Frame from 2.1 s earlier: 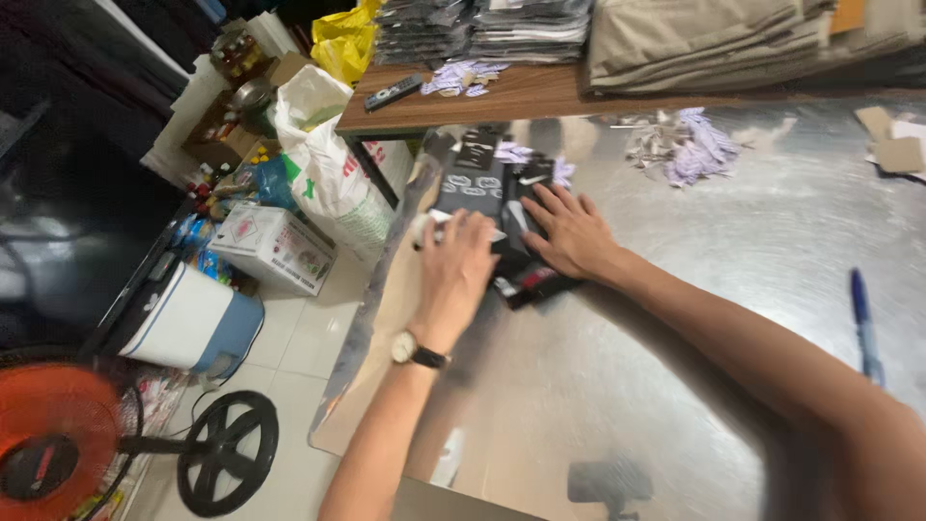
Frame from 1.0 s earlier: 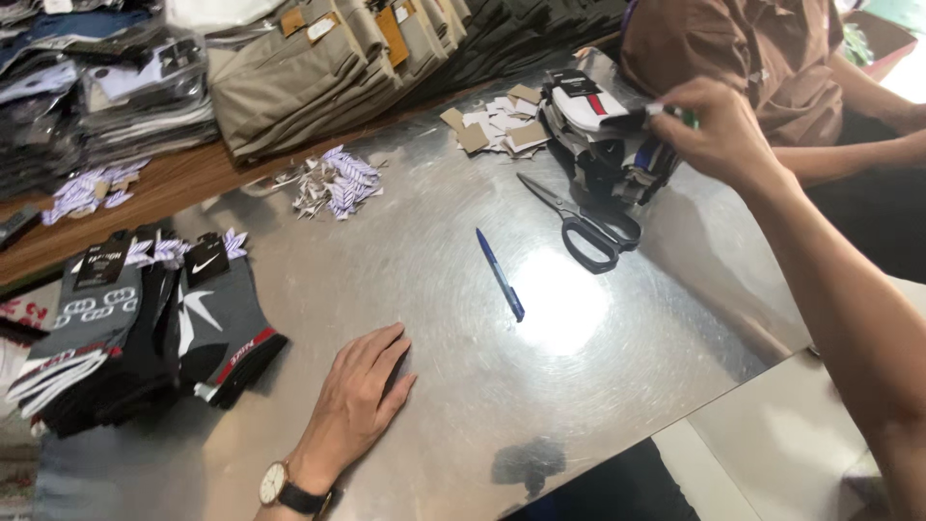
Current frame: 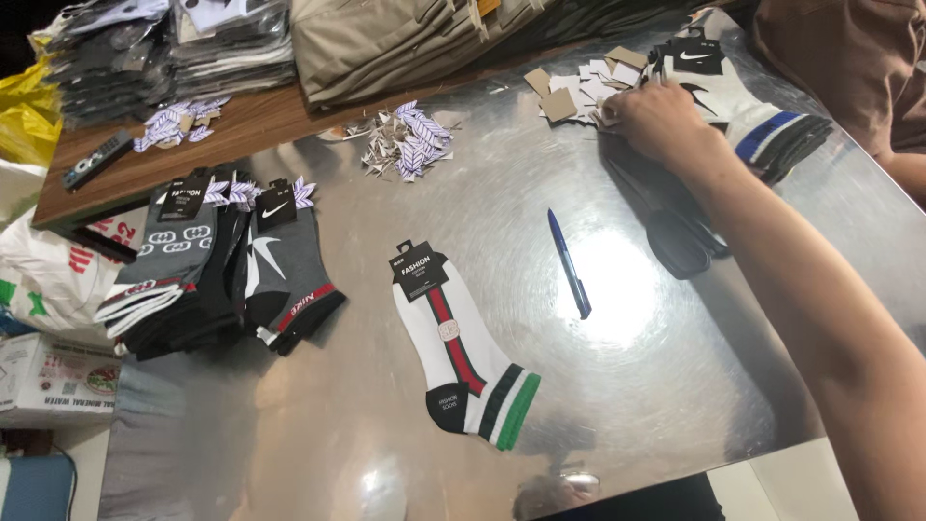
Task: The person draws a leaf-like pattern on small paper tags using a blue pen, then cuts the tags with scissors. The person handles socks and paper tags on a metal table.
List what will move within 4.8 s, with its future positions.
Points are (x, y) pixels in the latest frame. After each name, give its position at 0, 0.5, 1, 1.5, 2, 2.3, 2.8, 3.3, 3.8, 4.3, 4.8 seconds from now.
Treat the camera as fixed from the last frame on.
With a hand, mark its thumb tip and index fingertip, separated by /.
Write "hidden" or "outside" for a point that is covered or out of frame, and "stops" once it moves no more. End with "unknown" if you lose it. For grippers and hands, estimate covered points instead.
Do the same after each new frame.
white socks with red stripe and green cuff: (456, 347) (456, 347) (456, 366) (424, 383) (433, 283) stops
small white paper tag: hidden hidden hidden (615, 88) (520, 234) (514, 267) (512, 272) (513, 256) (516, 269) (511, 278) (507, 263)
left hand: (392, 409)/(389, 368) (398, 502)/(417, 455) (472, 353)/(469, 334) (456, 353)/(454, 327) (517, 240)/(515, 238) (509, 278)/(508, 270) (500, 280)/(492, 259) (507, 281)/(498, 255) (505, 280)/(503, 259) (491, 295)/(495, 275) (497, 268)/(493, 253)
right hand: (617, 116)/(611, 112) (609, 107)/(613, 104) (597, 121)/(608, 114) (600, 94)/(603, 88) (556, 250)/(558, 224) (580, 259)/(579, 213) (547, 274)/(528, 244) (545, 268)/(529, 235) (545, 275)/(536, 253) (547, 279)/(541, 271) (542, 259)/(534, 249)

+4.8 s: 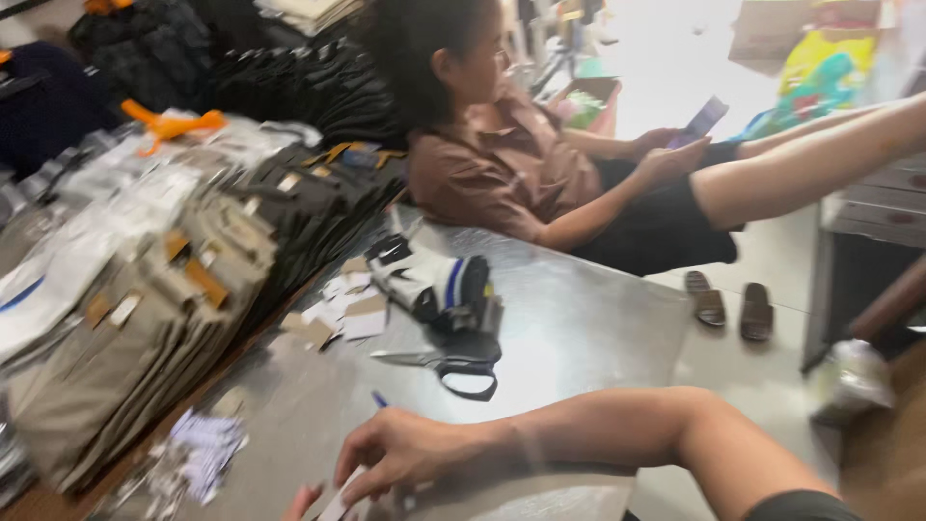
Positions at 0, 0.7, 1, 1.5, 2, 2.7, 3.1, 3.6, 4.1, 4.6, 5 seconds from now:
small white paper tag: (343, 496) (333, 472) (328, 475) (321, 477) (321, 469) (329, 475) (312, 494) (294, 485) (240, 482) (242, 464) (212, 412)
black-handled scissors: (441, 363) (441, 363) (441, 363) (441, 363) (441, 363) (441, 363) (438, 348) (449, 361) (419, 477) (420, 399) (323, 428)
blue ballpoint pen: (382, 402) (382, 402) (382, 402) (382, 402) (382, 402) (382, 402) (382, 402) (382, 402) (382, 402) (411, 349) (402, 351)
left hand: (347, 496)/(336, 483) (332, 485)/(336, 474) (327, 482)/(332, 471) (316, 486)/(327, 473) (308, 482)/(315, 472) (322, 488)/(321, 480) (309, 493)/(308, 483) (300, 503)/(292, 477) (247, 500)/(231, 480) (247, 486)/(240, 460) (219, 430)/(204, 406)
right hand: (354, 489)/(348, 479) (351, 466)/(339, 461) (348, 469)/(337, 464) (351, 461)/(341, 459) (358, 440)/(340, 428) (352, 429)/(362, 434) (445, 372)/(440, 358) (471, 380)/(469, 358) (440, 509)/(416, 492) (420, 441)/(396, 377) (333, 463)/(308, 453)

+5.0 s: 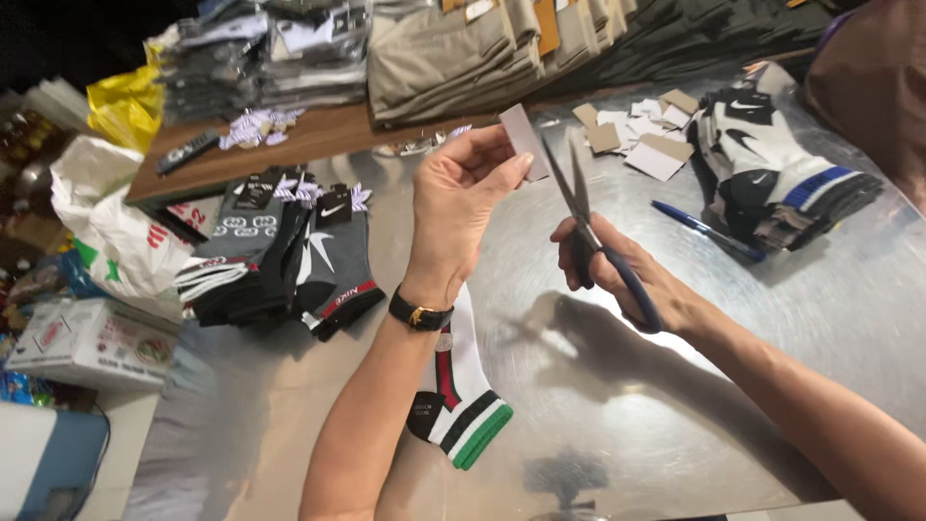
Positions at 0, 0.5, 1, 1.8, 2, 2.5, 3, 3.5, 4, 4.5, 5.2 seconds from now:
small white paper tag: (524, 143) (531, 155) (533, 157) (533, 157) (540, 168) (557, 180) (545, 190) (551, 233) (555, 217) (561, 195) (573, 210)
black-handled scissors: (587, 232) (574, 232) (575, 233) (577, 233) (576, 233) (585, 228) (622, 212) (700, 152) (648, 213) (599, 247) (595, 251)
left hand: (521, 164)/(519, 134) (531, 170)/(525, 145) (535, 175)/(528, 148) (534, 176)/(530, 150) (540, 183)/(535, 158) (556, 195)/(553, 171) (539, 192)/(546, 177) (555, 215)/(557, 219) (553, 188)/(557, 189) (557, 200)/(553, 188) (565, 215)/(565, 201)
right hand: (600, 266)/(559, 243) (573, 258)/(545, 238) (567, 262)/(549, 241) (560, 256)/(560, 258) (561, 254)/(561, 255) (571, 245)/(570, 256) (626, 226)/(584, 219) (723, 151)/(655, 165) (645, 191)/(624, 193) (610, 269)/(574, 245) (589, 276)/(569, 259)

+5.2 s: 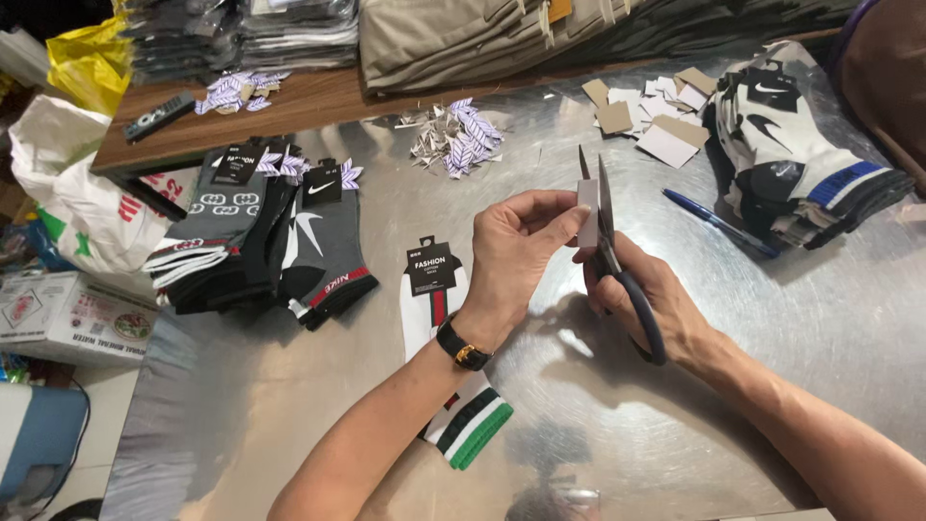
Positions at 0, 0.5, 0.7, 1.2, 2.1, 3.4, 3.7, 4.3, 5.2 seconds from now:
small white paper tag: (587, 213) (585, 210) (584, 211) (585, 211) (576, 212) (575, 247) (610, 259) (570, 198) (567, 191)
black-handled scissors: (606, 255) (605, 251) (603, 253) (608, 256) (608, 255) (643, 222) (671, 204) (617, 248) (603, 256)
left hand: (578, 218)/(579, 203) (577, 217)/(578, 200) (575, 218)/(577, 204) (577, 217)/(579, 200) (568, 214)/(569, 197) (572, 242)/(577, 229) (589, 271)/(605, 258) (567, 211)/(566, 191) (562, 206)/(561, 184)
right hand: (603, 286)/(579, 264) (589, 285)/(582, 264) (586, 283)/(582, 266) (592, 280)/(585, 271) (597, 280)/(593, 280) (643, 220)/(606, 232) (624, 244)/(631, 215) (620, 272)/(584, 258) (592, 284)/(582, 281)

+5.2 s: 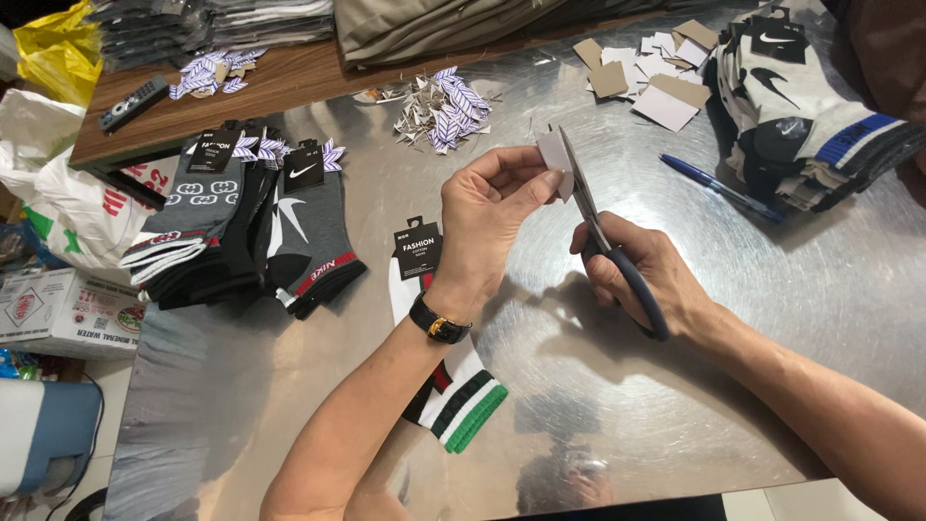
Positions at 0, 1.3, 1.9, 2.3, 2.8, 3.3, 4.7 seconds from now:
small white paper tag: (556, 164) (583, 200) (573, 186) (552, 170) (559, 174) (560, 175) (552, 171)
black-handled scissors: (596, 232) (672, 181) (666, 180) (600, 233) (603, 227) (606, 230) (597, 225)
left hand: (550, 181)/(549, 156) (569, 207)/(583, 191) (572, 198)/(572, 199) (550, 182)/(549, 186) (558, 187)/(557, 196) (560, 188)/(558, 199) (554, 181)/(547, 189)
right hand: (584, 261)/(576, 258) (617, 217)/(624, 179) (632, 197)/(625, 181) (606, 269)/(567, 240) (596, 265)/(574, 245) (602, 259)/(578, 255) (596, 261)/(576, 247)

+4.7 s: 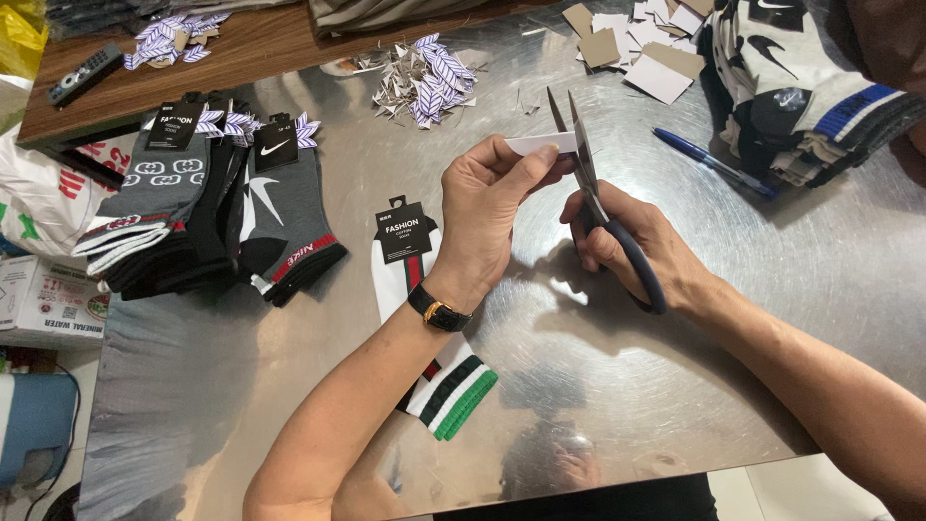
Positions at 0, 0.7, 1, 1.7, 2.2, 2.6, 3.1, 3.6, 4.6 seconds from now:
small white paper tag: (543, 143) (538, 143) (536, 142) (530, 148) (527, 150) (479, 119) (444, 250) (456, 269) (453, 256)
black-handled scissors: (592, 200) (594, 201) (596, 201) (598, 204) (598, 207) (625, 164) (685, 216) (674, 227) (674, 227)
left hand: (544, 154)/(538, 163) (540, 154)/(540, 157) (537, 153)/(539, 155) (534, 155)/(527, 161) (529, 160)/(519, 166) (486, 138)/(485, 135) (455, 272)/(444, 271) (463, 291)/(461, 278) (448, 275)/(461, 280)
right hand: (589, 239)/(567, 224) (586, 231)/(580, 232) (590, 230)/(582, 233) (600, 236)/(595, 238) (597, 241)/(596, 241) (620, 199)/(627, 176) (695, 257)/(721, 230) (475, 152)/(535, 105) (461, 258)/(455, 265)

